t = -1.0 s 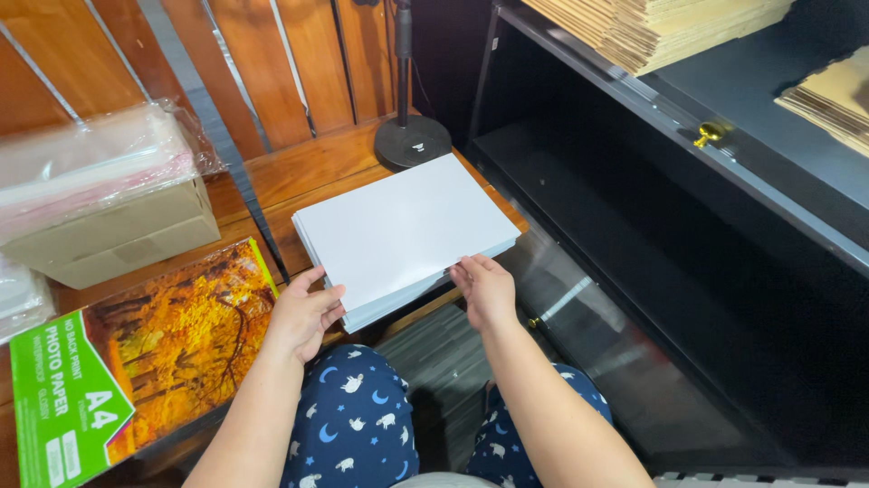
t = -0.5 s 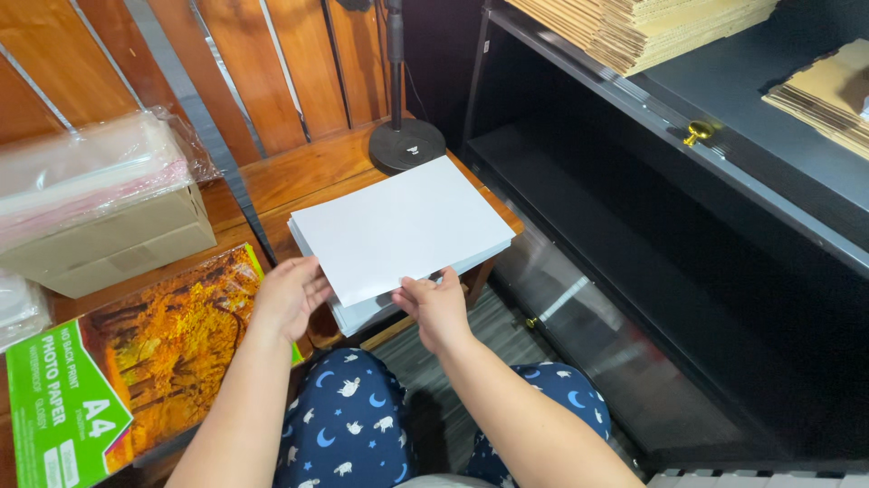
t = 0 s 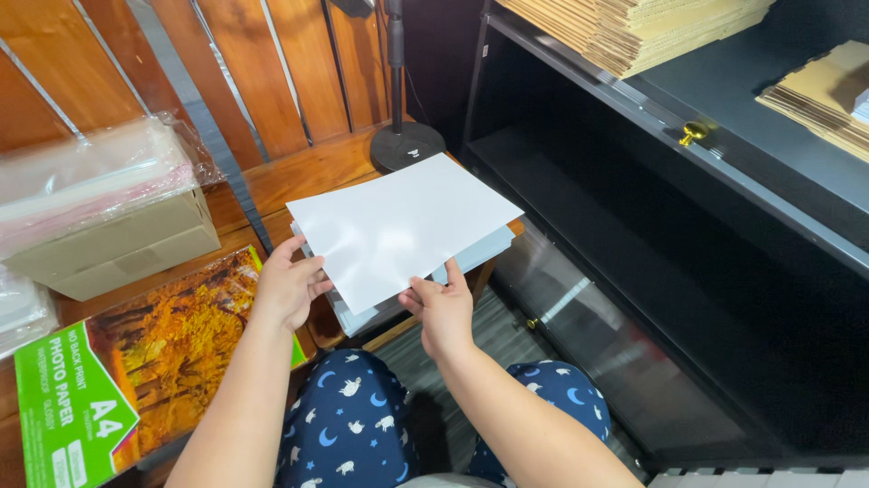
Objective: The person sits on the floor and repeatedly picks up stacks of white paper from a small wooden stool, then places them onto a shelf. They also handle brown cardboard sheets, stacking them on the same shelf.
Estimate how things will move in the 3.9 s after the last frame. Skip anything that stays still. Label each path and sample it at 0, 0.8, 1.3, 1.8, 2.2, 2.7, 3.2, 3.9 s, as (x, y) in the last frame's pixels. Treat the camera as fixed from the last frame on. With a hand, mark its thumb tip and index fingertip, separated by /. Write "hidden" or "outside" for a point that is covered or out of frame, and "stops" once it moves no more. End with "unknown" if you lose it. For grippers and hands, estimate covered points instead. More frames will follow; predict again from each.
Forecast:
white glossy paper sheet: (403, 228) (500, 97) outside outside outside outside outside outside
left hand: (324, 258)/(306, 237) (368, 171)/(348, 132) (535, 23)/outside outside outside outside outside outside
right hand: (416, 282)/(448, 267) (532, 197)/(584, 149) (698, 46)/(747, 4) (692, 5)/(714, 5) (679, 10)/(712, 20) (696, 2)/outside (686, 10)/(725, 4) outside

